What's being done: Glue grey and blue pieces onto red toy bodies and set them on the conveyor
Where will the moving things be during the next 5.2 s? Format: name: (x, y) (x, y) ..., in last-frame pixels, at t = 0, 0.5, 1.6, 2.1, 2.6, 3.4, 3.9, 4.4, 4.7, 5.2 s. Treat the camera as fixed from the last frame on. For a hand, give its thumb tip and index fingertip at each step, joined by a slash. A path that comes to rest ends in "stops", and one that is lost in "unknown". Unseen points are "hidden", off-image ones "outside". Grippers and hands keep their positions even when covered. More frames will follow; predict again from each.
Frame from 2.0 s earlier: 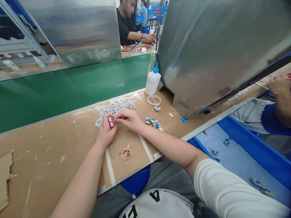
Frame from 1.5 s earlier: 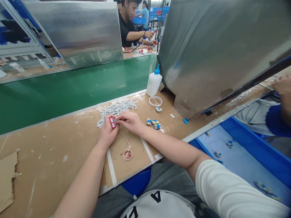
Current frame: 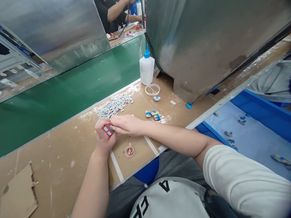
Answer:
red toy body: (108, 130) (108, 131) (108, 135) (108, 130) (107, 125) (105, 119) (114, 122) (118, 124) stops
thin glue applicator stick: (130, 146) (130, 146) (130, 146) (130, 146) (130, 146) (128, 148) (127, 149) (121, 121) (120, 120) (119, 119)
left hand: (115, 127)/(107, 124) (116, 128)/(109, 125) (114, 130)/(109, 128) (115, 129)/(108, 124) (115, 128)/(109, 121) (112, 121)/(106, 113) (122, 126)/(116, 117) (126, 129)/(122, 119) (126, 129)/(123, 120) (126, 129)/(123, 122)
right hand: (110, 129)/(113, 130) (110, 130)/(115, 131) (109, 133)/(113, 135) (111, 131)/(117, 131) (111, 124)/(118, 128) (128, 150)/(136, 144) (128, 150)/(135, 144) (119, 115)/(131, 116) (118, 115)/(129, 116) (119, 118)/(127, 120)

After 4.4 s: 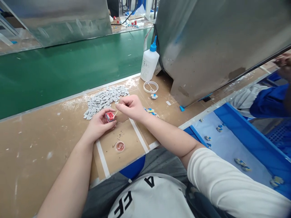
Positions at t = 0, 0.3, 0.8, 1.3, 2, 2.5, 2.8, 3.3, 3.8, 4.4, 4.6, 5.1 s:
thin glue applicator stick: (116, 113) (115, 111) (113, 111) (111, 111) (118, 141) (118, 122) (114, 111) (113, 113) (112, 112) (112, 109) (113, 109) (112, 112)
right hand: (114, 106)/(127, 109) (113, 105)/(124, 109) (113, 110)/(122, 113) (111, 109)/(121, 112) (118, 141)/(124, 136) (112, 116)/(124, 117) (111, 103)/(122, 108) (110, 105)/(121, 109) (113, 110)/(121, 112) (113, 107)/(122, 109) (111, 106)/(121, 110) (111, 105)/(122, 110)

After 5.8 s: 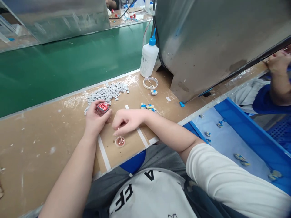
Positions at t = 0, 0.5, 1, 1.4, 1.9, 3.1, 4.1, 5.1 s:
red toy body: (103, 108) (97, 107) (103, 107) (101, 110) (107, 108) (111, 115) (109, 113) (111, 129)
blue and yellow toy piece: (143, 106) (143, 106) (131, 108) (108, 96) (113, 104) (112, 109) (107, 107) (108, 121)
left hand: (112, 109)/(105, 103) (107, 106)/(99, 98) (110, 108)/(105, 99) (109, 112)/(105, 104) (116, 112)/(109, 101) (121, 116)/(111, 105) (112, 114)/(108, 107) (117, 131)/(100, 131)
right hand: (112, 136)/(126, 127) (128, 92)/(133, 96) (131, 114)/(127, 106) (111, 92)/(106, 94) (108, 98)/(119, 107) (105, 98)/(115, 111) (111, 117)/(112, 108) (110, 132)/(117, 123)

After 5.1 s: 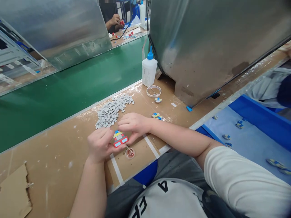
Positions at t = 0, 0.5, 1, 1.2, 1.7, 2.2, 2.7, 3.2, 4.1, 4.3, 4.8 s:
red toy body: (120, 141) (119, 142) (121, 140) (122, 140) (124, 144) (126, 146) (127, 143) (128, 143) (119, 130) stops
blue and yellow toy piece: (117, 134) (117, 134) (119, 133) (119, 133) (122, 137) (122, 139) (123, 137) (124, 137) hidden hidden hidden
left hand: (126, 144)/(110, 144) (120, 150)/(111, 144) (121, 146)/(116, 142) (123, 146)/(116, 144) (124, 151)/(116, 148) (127, 151)/(115, 149) (127, 149)/(113, 148) (128, 150)/(116, 149) (114, 125)/(117, 134) (114, 126)/(117, 134) (114, 126)/(120, 132)
right hand: (120, 144)/(126, 134) (117, 150)/(127, 134) (118, 145)/(130, 131) (119, 146)/(130, 132) (121, 153)/(131, 136) (124, 154)/(131, 138) (127, 153)/(131, 137) (131, 157)/(133, 136) (114, 130)/(126, 127) (114, 130)/(125, 127) (112, 130)/(121, 128)

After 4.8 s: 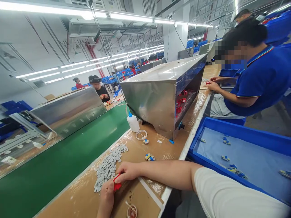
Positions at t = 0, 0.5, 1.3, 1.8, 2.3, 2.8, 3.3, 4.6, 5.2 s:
left hand: (114, 179)/(121, 186) (114, 180)/(119, 190) (114, 180)/(118, 191) (118, 186)/(117, 195) (118, 189)/(117, 197) (120, 191)/(116, 199) stops
right hand: (112, 185)/(121, 182) (114, 187)/(124, 181) (115, 186)/(125, 179) (117, 191)/(126, 179) (117, 193)/(127, 179) (118, 196)/(127, 180) stops

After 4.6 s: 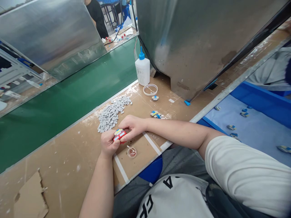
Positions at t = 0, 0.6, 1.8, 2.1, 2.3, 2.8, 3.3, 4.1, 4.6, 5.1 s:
red toy body: (120, 136) (120, 136) (120, 135) (120, 135) (119, 128) (106, 100) (83, 123) (85, 128) (96, 84) (100, 80)
blue and yellow toy piece: (118, 132) (119, 132) (118, 132) (117, 131) (113, 125) (107, 97) (89, 122) (91, 128) (92, 81) (97, 77)
left hand: (119, 140)/(117, 143) (119, 140)/(118, 142) (118, 140)/(117, 142) (121, 140)/(115, 141) (119, 133)/(113, 129) (112, 123)/(111, 120) (120, 125)/(120, 130) (123, 125)/(122, 130) (123, 125)/(121, 132) (121, 125)/(121, 131)
right hand: (118, 142)/(129, 131) (119, 142)/(129, 131) (119, 142)/(129, 131) (119, 141)/(127, 130) (117, 136)/(122, 127) (101, 105)/(105, 103) (80, 126)/(74, 123) (83, 126)/(73, 127) (91, 87)/(94, 84) (145, 115)/(144, 104)

